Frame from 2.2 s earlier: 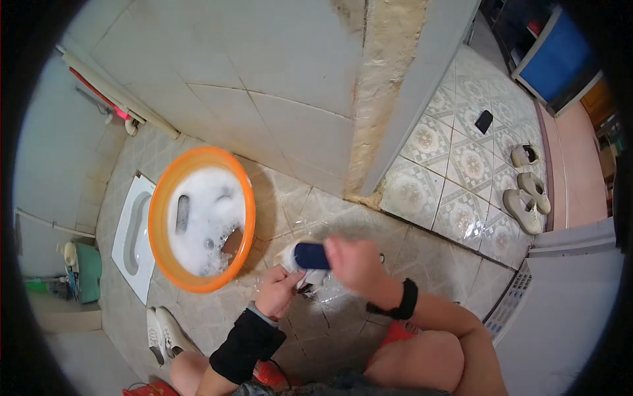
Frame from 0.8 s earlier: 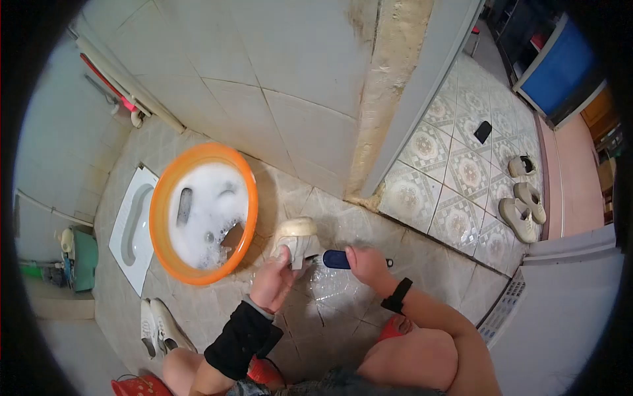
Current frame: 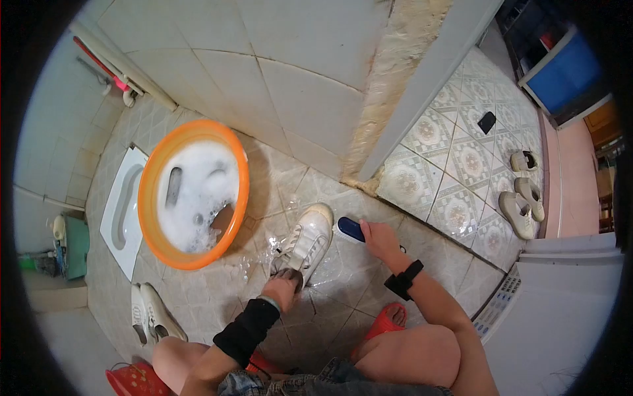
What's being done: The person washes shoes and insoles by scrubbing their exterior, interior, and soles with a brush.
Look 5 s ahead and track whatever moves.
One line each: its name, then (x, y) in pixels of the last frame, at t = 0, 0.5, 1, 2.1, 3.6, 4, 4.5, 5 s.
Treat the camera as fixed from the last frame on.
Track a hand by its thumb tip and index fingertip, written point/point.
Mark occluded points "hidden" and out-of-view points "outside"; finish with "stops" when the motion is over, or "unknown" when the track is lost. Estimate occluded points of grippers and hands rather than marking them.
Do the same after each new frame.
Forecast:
white sneaker: (305, 244) (301, 251) (309, 256) (312, 243) (311, 241) (310, 241) (315, 241) (319, 244)
blue and white scrub brush: (362, 234) (338, 243) (321, 255) (323, 252) (324, 255) (333, 254) (323, 255) (355, 256)
left hand: (294, 295)/(295, 285) (283, 277)/(270, 266) (291, 279)/(292, 268) (289, 248)/(309, 246) (292, 248)/(308, 246) (296, 249)/(313, 246) (301, 249)/(318, 247) (302, 251)/(317, 248)
right hand: (361, 222)/(366, 233) (328, 251)/(340, 250) (319, 267)/(324, 245) (315, 260)/(329, 249) (324, 246)/(334, 247) (331, 243)/(337, 256) (336, 242)/(343, 249) (356, 248)/(360, 251)

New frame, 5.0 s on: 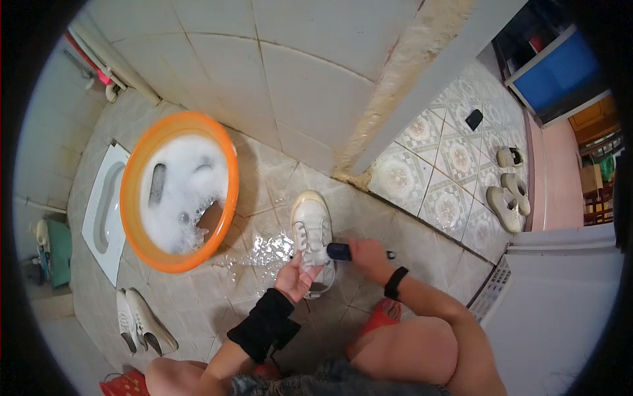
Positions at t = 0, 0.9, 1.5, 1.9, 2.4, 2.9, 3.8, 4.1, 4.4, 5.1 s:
white sneaker: (313, 241) (313, 241) (316, 246) (318, 248) (314, 252) (327, 256) (320, 259) (323, 253) (315, 237) (305, 229)
blue and white scrub brush: (349, 252) (325, 247) (360, 236) (352, 227) (338, 243) (352, 229) (340, 248) (350, 237) (365, 247) (370, 245)
left hand: (295, 249)/(311, 246) (297, 252)/(313, 250) (296, 253)/(312, 253) (305, 255)/(315, 258) (313, 259)/(310, 274) (318, 254)/(321, 268) (313, 253)/(318, 263) (310, 250)/(317, 254) (298, 245)/(314, 245) (291, 240)/(306, 242)
right hand: (351, 244)/(354, 247) (326, 235)/(335, 245) (360, 232)/(366, 237) (353, 216)/(360, 227) (339, 233)/(347, 238) (357, 219)/(361, 228) (344, 239)/(351, 245) (356, 228)/(361, 230) (359, 247)/(361, 245) (370, 240)/(377, 242)

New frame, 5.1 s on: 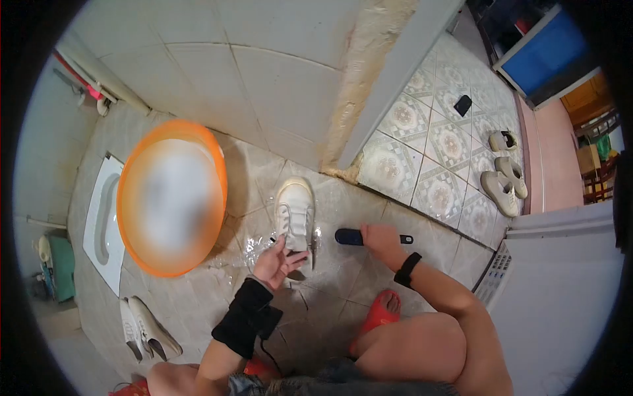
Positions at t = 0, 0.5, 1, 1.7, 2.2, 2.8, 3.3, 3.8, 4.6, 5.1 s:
white sneaker: (295, 225) (285, 231) (290, 230) (280, 213) (303, 223) (303, 236) (296, 234) (259, 210) (111, 208) (99, 213)
blue and white scrub brush: (362, 238) (318, 240) (327, 235) (318, 236) (323, 222) hidden hidden (297, 230) (167, 229) (179, 191)
left hand: (281, 237)/(297, 238) (276, 262)/(266, 259) (273, 233)/(312, 238) (272, 223)/(288, 221) (304, 238)/(312, 236) (300, 240)/(308, 242) (296, 237)/(304, 239) (263, 223)/(278, 226) (100, 229)/(131, 210) (93, 235)/(117, 209)
right hand: (361, 232)/(369, 234) (307, 260)/(321, 245) (321, 250)/(322, 241) (314, 246)/(318, 226) (320, 217)/(324, 220) (318, 220)/(316, 205) (314, 227)/(311, 215) (318, 248)/(304, 236) (158, 223)/(162, 224) (145, 172)/(152, 163)

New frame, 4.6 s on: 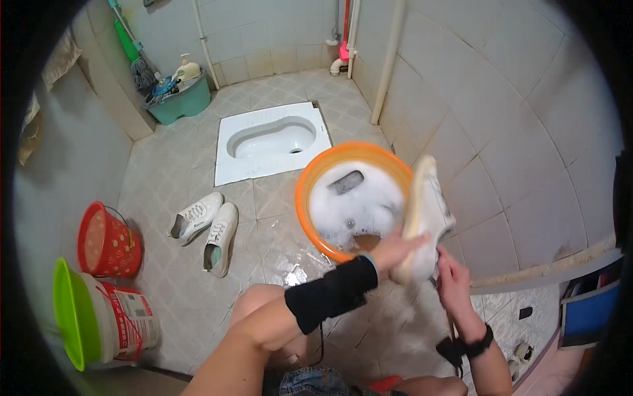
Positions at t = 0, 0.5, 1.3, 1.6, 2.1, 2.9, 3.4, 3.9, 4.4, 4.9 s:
white sneaker: (425, 220) (418, 211) (423, 219) (434, 225) (433, 230) (433, 212) (444, 216) (442, 239) (434, 227) (435, 226)
blue and white scrub brush: (440, 265) (444, 250) (440, 255) (445, 243) (444, 247) (450, 267) (453, 268) (438, 281) (450, 262) (472, 239)
worn white insole: hidden hidden hidden hidden hidden hidden (430, 266) (429, 276) (439, 247) (453, 244)
left hand: (428, 229)/(418, 227) (421, 225)/(419, 219) (422, 227)/(423, 228) (435, 240)/(432, 235) (435, 249)/(431, 239) (422, 228)/(422, 221) (432, 240)/(429, 225) (425, 247)/(429, 248) (422, 228)/(434, 235) (425, 230)/(432, 236)
right hand: (443, 260)/(433, 257) (438, 220)/(433, 212) (440, 263)/(437, 246) (443, 231)/(444, 221) (443, 237)/(443, 225) (456, 286)/(456, 263) (449, 278)/(448, 256) (438, 291)/(427, 274) (454, 243)/(439, 254) (460, 255)/(463, 249)

